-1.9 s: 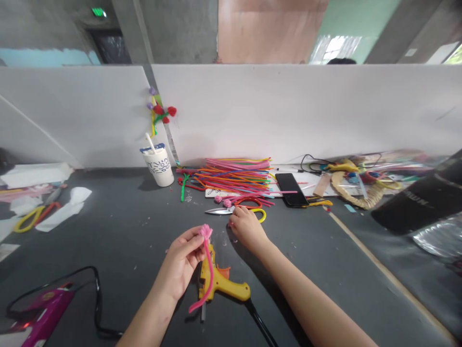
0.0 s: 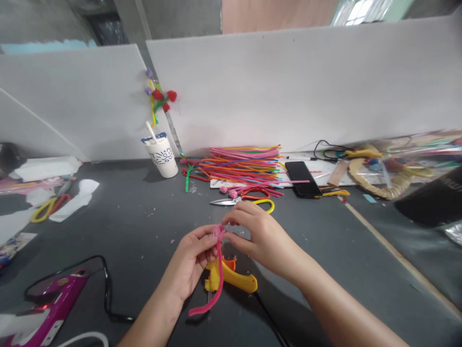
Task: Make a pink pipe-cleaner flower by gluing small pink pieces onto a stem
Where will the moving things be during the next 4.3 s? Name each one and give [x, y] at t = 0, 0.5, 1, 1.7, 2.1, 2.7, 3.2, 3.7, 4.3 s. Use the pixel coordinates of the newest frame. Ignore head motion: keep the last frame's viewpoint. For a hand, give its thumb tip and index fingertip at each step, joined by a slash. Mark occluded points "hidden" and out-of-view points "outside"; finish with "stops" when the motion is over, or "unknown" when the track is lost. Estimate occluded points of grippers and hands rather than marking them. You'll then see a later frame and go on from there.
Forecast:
pink pipe-cleaner flower with stem: [219, 247] [218, 247] [219, 247] [214, 241] [214, 241] [214, 248] [226, 249] [230, 253] [233, 254]
left hand: [221, 235]/[222, 229] [221, 236]/[224, 231] [221, 236]/[224, 232] [213, 246]/[217, 227] [212, 247]/[218, 228] [209, 253]/[213, 233] [226, 249]/[225, 233] [227, 258]/[233, 244] [234, 257]/[233, 241]
right hand: [225, 232]/[222, 230] [224, 233]/[225, 238] [224, 230]/[227, 240] [230, 236]/[227, 243] [223, 243]/[222, 251] [235, 242]/[231, 246] [242, 253]/[231, 250] [245, 264]/[235, 266] [247, 260]/[236, 262]

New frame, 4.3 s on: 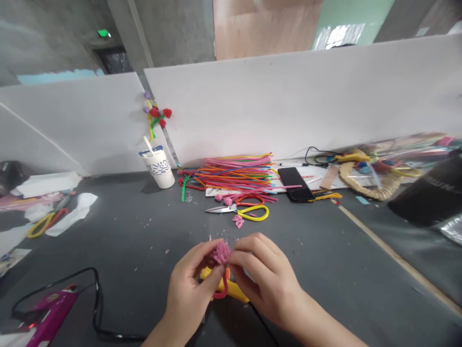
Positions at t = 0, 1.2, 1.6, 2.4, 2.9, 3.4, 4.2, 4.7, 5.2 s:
left hand: [225, 262]/[224, 245] [219, 260]/[217, 234] [221, 264]/[222, 239] [216, 262]/[210, 235] [226, 277]/[226, 243] [225, 271]/[215, 238] [217, 261]/[214, 242] [223, 273]/[230, 248] [223, 271]/[233, 256]
right hand: [234, 262]/[224, 265] [228, 262]/[224, 270] [232, 269]/[230, 280] [243, 266]/[241, 269] [237, 291]/[241, 288] [230, 283]/[242, 282] [227, 265]/[228, 281] [233, 263]/[227, 269] [228, 263]/[225, 271]

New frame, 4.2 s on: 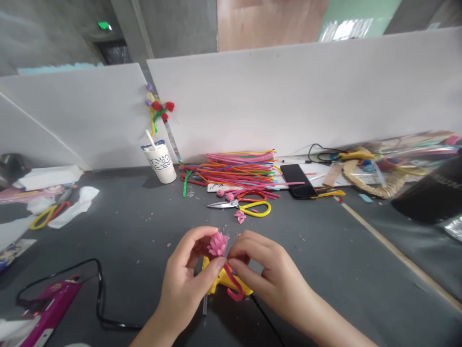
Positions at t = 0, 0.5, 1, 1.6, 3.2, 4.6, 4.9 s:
pink pipe-cleaner flower with stem: [219, 251] [228, 255] [225, 258] [233, 264] [259, 307] [232, 276] [229, 276]
left hand: [220, 254]/[217, 235] [226, 265]/[234, 241] [227, 263]/[237, 248] [226, 268]/[224, 243] unknown
right hand: [230, 258]/[231, 273] [237, 255]/[231, 261] [232, 255]/[229, 263] [246, 250]/[233, 258] [256, 286]/[255, 300] [248, 293]/[228, 269] [246, 292]/[229, 274]

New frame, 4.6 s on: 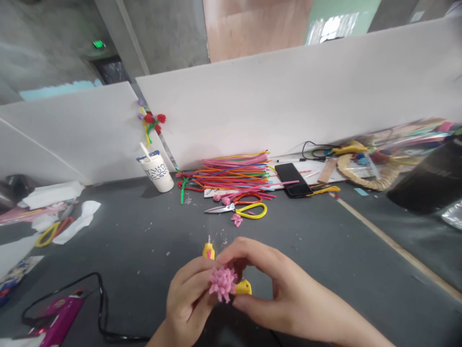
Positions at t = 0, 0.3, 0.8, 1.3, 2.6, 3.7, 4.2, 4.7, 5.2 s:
pink pipe-cleaner flower with stem: [222, 281] [219, 281] [219, 275] [218, 259] [216, 261] [184, 247] [191, 244] stops
yellow hot glue gun: [219, 279] [219, 279] [219, 279] [219, 279] [219, 279] [257, 236] [244, 259] [229, 265] [231, 266]
left hand: [219, 287]/[230, 285] [214, 289]/[225, 280] [216, 274]/[230, 271] [220, 256]/[223, 262] [222, 256]/[217, 232] [186, 234]/[186, 227] [191, 238]/[190, 222] [195, 239]/[191, 226] [196, 239]/[193, 226]
right hand: [238, 297]/[217, 275] [236, 296]/[217, 279] [229, 275]/[223, 272] [229, 255]/[223, 251] [234, 240]/[226, 238] [242, 240]/[241, 238] [235, 271]/[238, 248] [224, 267]/[228, 285] [226, 268]/[227, 281]

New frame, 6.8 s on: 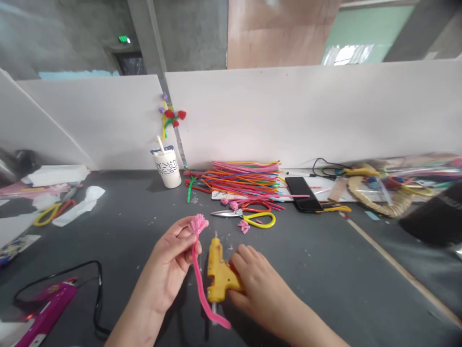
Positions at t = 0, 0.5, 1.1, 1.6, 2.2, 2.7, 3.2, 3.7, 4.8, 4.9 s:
pink pipe-cleaner flower with stem: [196, 243] [211, 250] [214, 254] [220, 256] [219, 258] [220, 254] stops
yellow hot glue gun: [221, 275] [224, 289] stops
small pink pipe-cleaner piece: hidden [244, 227] [238, 236] [228, 244] [225, 246] [223, 240] hidden hidden hidden hidden
left hand: [202, 232]/[198, 219] [217, 241]/[216, 229] [220, 244]/[220, 233] [223, 248]/[222, 238] [225, 250]/[225, 242] [223, 245]/[226, 234] [224, 243]/[226, 234] [226, 248]/[227, 239] [221, 241]/[218, 241] [221, 241]/[218, 241]
right hand: [234, 284]/[232, 279] [246, 231]/[244, 231] [240, 227]/[234, 234] [233, 238]/[232, 248] [229, 243]/[229, 248] [227, 239]/[231, 247] [226, 237]/[228, 245] [228, 240]/[228, 248] [225, 243]/[224, 253] [223, 242]/[223, 252]

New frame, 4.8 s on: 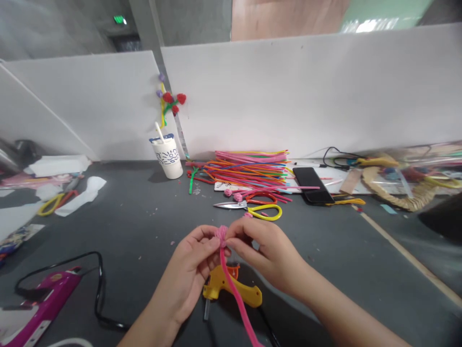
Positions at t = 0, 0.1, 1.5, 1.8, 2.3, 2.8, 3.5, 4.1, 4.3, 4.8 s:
pink pipe-cleaner flower with stem: [222, 250] [222, 250] [221, 241] [222, 248] [224, 269] [220, 254] [224, 255] [223, 255] [224, 249] [230, 253]
left hand: [225, 236]/[221, 234] [224, 236]/[221, 235] [220, 245]/[223, 229] [215, 256]/[223, 234] [209, 271]/[214, 251] [227, 260]/[222, 241] [231, 257]/[220, 239] [230, 253]/[220, 229] [226, 247]/[224, 228] [230, 252]/[232, 234]
right hand: [229, 238]/[227, 248] [227, 237]/[227, 248] [232, 243]/[228, 247] [232, 263]/[229, 273] [248, 278]/[230, 271] [238, 259]/[226, 269] [234, 253]/[228, 250] [234, 248]/[229, 249] [234, 244]/[232, 249] [235, 250]/[234, 247]

